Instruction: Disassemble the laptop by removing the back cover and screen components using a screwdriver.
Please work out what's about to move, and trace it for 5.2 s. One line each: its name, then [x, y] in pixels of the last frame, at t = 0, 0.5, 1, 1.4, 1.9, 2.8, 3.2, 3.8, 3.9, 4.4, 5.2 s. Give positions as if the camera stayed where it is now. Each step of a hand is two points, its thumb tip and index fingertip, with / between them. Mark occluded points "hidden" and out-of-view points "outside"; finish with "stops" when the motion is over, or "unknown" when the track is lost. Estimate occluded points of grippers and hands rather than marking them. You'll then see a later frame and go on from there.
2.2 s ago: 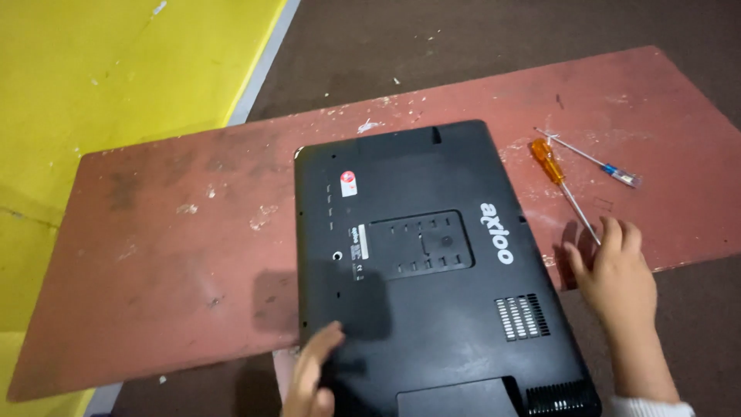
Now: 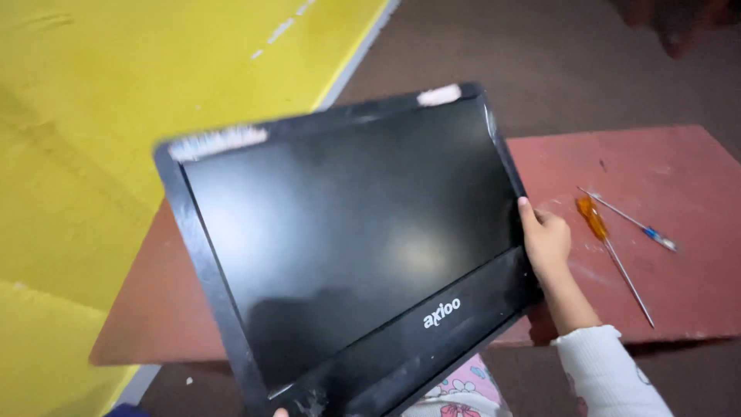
black Axioo computer body with LCD panel: [359, 243] [393, 268] [425, 261] [427, 249] [437, 261] [449, 264] [446, 272] [442, 284] [440, 288] [443, 279] [437, 271]
black Axioo front bezel: [440, 313] [442, 319] [444, 319] [438, 304] [444, 322] [461, 307] [455, 317] [454, 322] [455, 323] [452, 320] [443, 321]
blue and clear flathead screwdriver: [634, 224] [634, 224] [634, 224] [634, 224] [634, 224] outside outside outside outside [606, 412] [593, 408]
right hand: [519, 201]/[524, 215] [533, 231]/[547, 245] [551, 257]/[575, 263] [552, 259]/[583, 279] [659, 264]/[663, 230] outside outside outside outside outside outside/[597, 416]

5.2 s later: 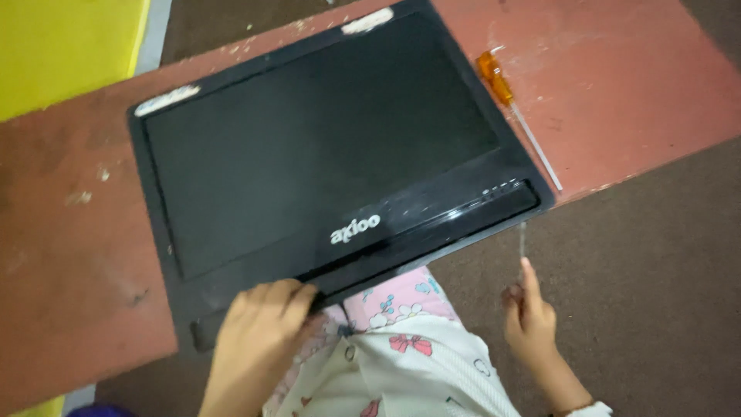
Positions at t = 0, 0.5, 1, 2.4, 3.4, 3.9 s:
black Axioo computer body with LCD panel: [333, 171] [337, 151] [341, 140] [338, 141] [339, 137] [332, 143]
black Axioo front bezel: [354, 229] [337, 229] [338, 215] [339, 207] [342, 201] [322, 222]
blue and clear flathead screwdriver: [523, 262] [366, 316] [356, 321] [356, 319] [353, 331] [303, 345]
left hand: [319, 326]/[311, 291] [222, 333]/[225, 328] [256, 326]/[262, 322] [271, 322]/[268, 319] [241, 349]/[217, 311] [221, 353]/[217, 346]
right hand: [513, 298]/[528, 266] [404, 335]/[374, 320] [406, 339]/[365, 327] [410, 358]/[365, 327] [404, 358]/[363, 333] [360, 378]/[313, 350]

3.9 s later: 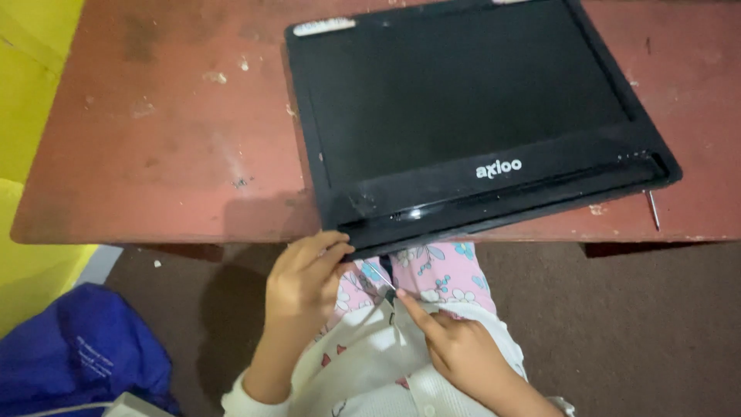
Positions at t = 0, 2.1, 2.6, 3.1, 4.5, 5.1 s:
black Axioo computer body with LCD panel: [475, 118] [466, 134] stops
black Axioo front bezel: [498, 169] [467, 192] [502, 148] [488, 170] [471, 217] [506, 236]
blue and clear flathead screwdriver: [394, 288] [695, 168] outside hidden [672, 197] outside
right hand: [434, 338]/[404, 295] [686, 206]/[688, 180] outside outside [663, 222]/[665, 219] outside

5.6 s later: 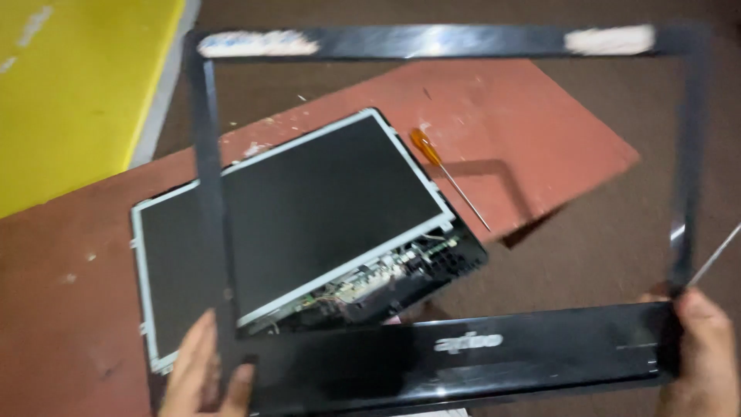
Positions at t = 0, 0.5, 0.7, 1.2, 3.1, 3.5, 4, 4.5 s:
black Axioo computer body with LCD panel: [301, 249] [301, 249] [301, 249] [301, 249] hidden [313, 248] [285, 253] [271, 263]
black Axioo front bezel: [467, 343] outside outside outside [485, 360] [485, 360] [485, 360] hidden
orange-handled screwdriver: [443, 170] [443, 170] [443, 170] [443, 170] [443, 170] [441, 172] [461, 121] [181, 306]
blue and clear flathead screwdriver: [706, 266] outside outside outside [499, 182] [490, 181] [490, 181] hidden
left hand: [249, 370]/[222, 322] outside/[473, 381] outside/[460, 365] outside/[431, 385] unknown

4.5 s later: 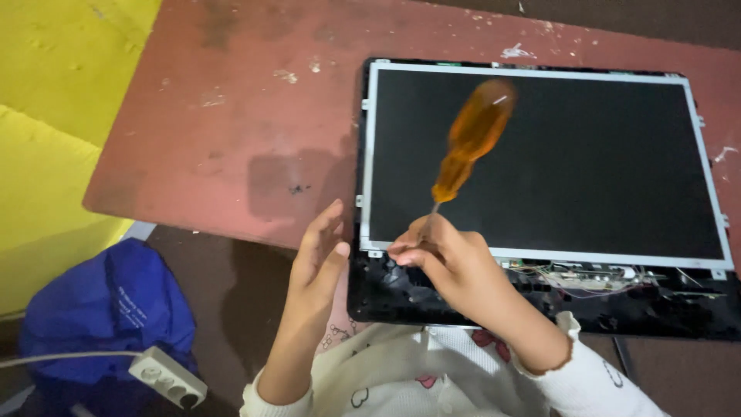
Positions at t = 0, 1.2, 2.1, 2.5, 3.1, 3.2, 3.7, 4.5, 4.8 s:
orange-handled screwdriver: [449, 180] [430, 204] [438, 202] [410, 223] [427, 216] [426, 212] [409, 252] [393, 263] [403, 286]
left hand: [344, 245]/[338, 208] [331, 263]/[347, 237] [335, 252]/[350, 226] [367, 258]/[399, 202] [379, 262]/[391, 234] [370, 254]/[389, 227] [376, 257]/[372, 259] [378, 263]/[374, 263] [383, 269]/[386, 263]
right hand: [402, 254]/[414, 249] [372, 250]/[374, 252] [375, 240]/[374, 246] [388, 258]/[386, 264] [402, 246]/[375, 257] [402, 243]/[377, 252] [376, 265]/[372, 252] [375, 275]/[370, 267] [373, 281]/[370, 275]

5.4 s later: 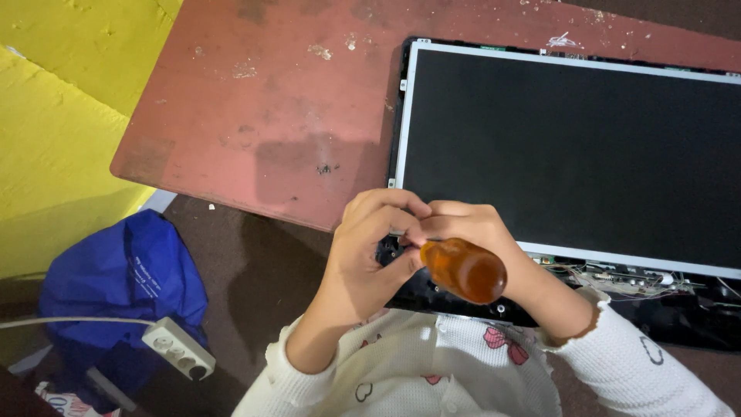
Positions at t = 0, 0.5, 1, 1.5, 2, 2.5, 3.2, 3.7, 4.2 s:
orange-handled screwdriver: [448, 262] [455, 257] [469, 183] [470, 223] [517, 210] [545, 139] [503, 142] [494, 139] [492, 137]
left hand: [422, 249]/[424, 242] [419, 246]/[418, 246] [395, 252]/[388, 228] [407, 246]/[401, 239] [406, 241]/[397, 238] [305, 151]/[301, 150] [301, 107]/[305, 100] [308, 124]/[313, 118] [309, 128]/[315, 120]
right hand: [411, 256]/[409, 246] [417, 247]/[409, 241] [414, 234]/[420, 238] [398, 236]/[409, 239] [418, 235]/[414, 235] [467, 127]/[457, 132] [444, 125]/[437, 127] [442, 123]/[435, 126] [454, 113]/[449, 117]

